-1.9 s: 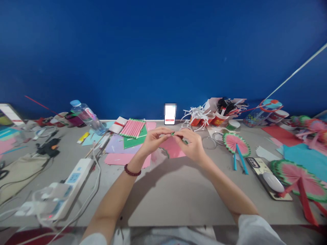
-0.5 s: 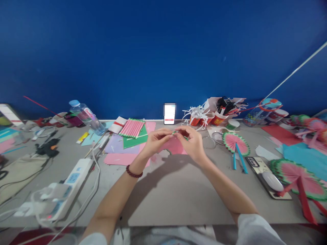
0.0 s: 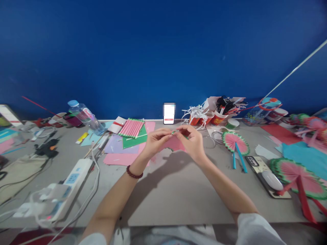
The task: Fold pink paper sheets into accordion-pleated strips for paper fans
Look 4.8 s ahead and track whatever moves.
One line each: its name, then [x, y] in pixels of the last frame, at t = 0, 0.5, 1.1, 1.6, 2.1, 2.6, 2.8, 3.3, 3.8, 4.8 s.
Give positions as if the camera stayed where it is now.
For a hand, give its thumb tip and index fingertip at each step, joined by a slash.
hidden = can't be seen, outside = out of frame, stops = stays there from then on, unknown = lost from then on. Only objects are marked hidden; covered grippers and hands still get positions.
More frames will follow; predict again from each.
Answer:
pink paper sheet with green edges: [173, 143] [176, 148] [166, 149] [170, 155] [171, 158] [167, 159] [170, 159] [171, 159] [170, 158] [168, 156]
left hand: [172, 136]/[174, 134] [169, 133]/[172, 131] [170, 136]/[174, 134] [172, 140]/[174, 138] [173, 140]/[174, 138] [172, 140]/[172, 139] [172, 140]/[172, 139] [172, 140]/[172, 140] [172, 140]/[171, 141] [170, 139]/[175, 139]
right hand: [176, 133]/[176, 131] [177, 133]/[173, 132] [175, 137]/[172, 136] [175, 139]/[174, 139] [177, 138]/[175, 138] [176, 140]/[173, 138] [176, 139]/[173, 139] [176, 140]/[173, 141] [176, 140]/[172, 140] [176, 140]/[174, 137]

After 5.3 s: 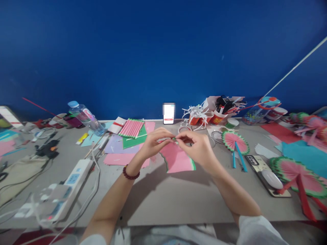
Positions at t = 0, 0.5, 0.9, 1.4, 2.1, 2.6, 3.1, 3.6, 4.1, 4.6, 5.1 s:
pink paper sheet with green edges: [176, 157] [171, 159] [173, 150] [170, 148] [171, 143] [170, 144] [172, 143] [170, 140] [169, 148] [169, 144] [168, 143]
left hand: [173, 141]/[176, 139] [172, 139]/[174, 140] [172, 138]/[174, 139] [170, 136]/[170, 138] [169, 137]/[172, 137] [168, 137]/[169, 139] [170, 138]/[169, 143] [167, 136]/[168, 137] stops
right hand: [180, 140]/[176, 140] [175, 138]/[173, 138] [177, 132]/[177, 133] [177, 132]/[175, 132] [177, 132]/[176, 133] [177, 132]/[176, 133] [173, 136]/[173, 139] [177, 133]/[177, 137] [174, 137]/[174, 140] [175, 135]/[177, 140] [172, 138]/[171, 140]

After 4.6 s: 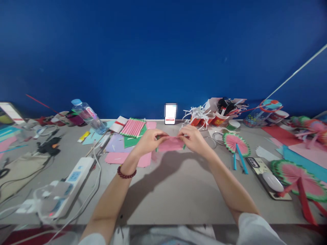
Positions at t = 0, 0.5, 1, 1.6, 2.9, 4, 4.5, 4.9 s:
pink paper sheet with green edges: [171, 144] [170, 143] [170, 138] [169, 137] [167, 132] [173, 139] stops
right hand: [177, 135]/[179, 140] [174, 138]/[173, 140] [175, 134]/[175, 137] [173, 136]/[170, 137] [176, 137]/[172, 134] [179, 139]/[174, 136] stops

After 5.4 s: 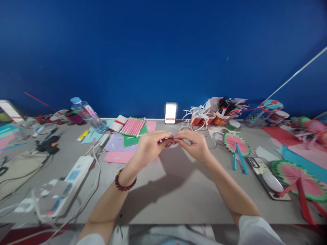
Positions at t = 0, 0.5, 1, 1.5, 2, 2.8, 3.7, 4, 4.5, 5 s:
pink paper sheet with green edges: [171, 142] [171, 138] [171, 138] [170, 135] [169, 135] [169, 137] [169, 135] [169, 136] [169, 134] [171, 132]
left hand: [173, 139]/[175, 140] [174, 139]/[175, 140] [174, 138]/[174, 139] [173, 135]/[174, 137] [170, 134]/[172, 136] [168, 135]/[173, 134] [171, 135]/[174, 133] [170, 134]/[173, 134] [171, 136]/[173, 135] [174, 138]/[175, 133]
right hand: [176, 139]/[173, 141] [178, 138]/[174, 139] [179, 138]/[174, 137] [178, 135]/[175, 134] [175, 134]/[172, 134] [173, 134]/[172, 135] [174, 134]/[171, 134] [173, 135]/[172, 133] [173, 135]/[174, 134] [175, 134]/[176, 133]

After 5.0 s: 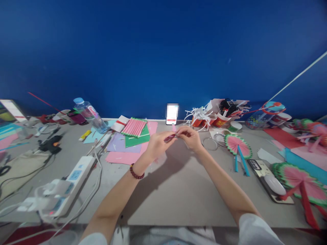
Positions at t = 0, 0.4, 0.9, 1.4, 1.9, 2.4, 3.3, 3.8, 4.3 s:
pink paper sheet with green edges: [173, 133] [172, 134] [170, 136] [166, 143] [163, 147] [163, 149] [164, 152] [169, 151] [168, 150]
left hand: [176, 139]/[177, 134] [175, 138]/[177, 135] [174, 137]/[175, 135] [174, 136]/[175, 137] [174, 137]/[175, 137] [173, 136]/[175, 137] [174, 137]/[174, 139] [173, 137]/[172, 141] [172, 135]/[174, 135]

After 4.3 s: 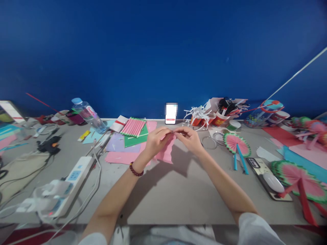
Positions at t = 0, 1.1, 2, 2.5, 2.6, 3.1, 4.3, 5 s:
pink paper sheet with green edges: [167, 150] [164, 146] [162, 147] [166, 146] [165, 144] [164, 146] [167, 142] [168, 139]

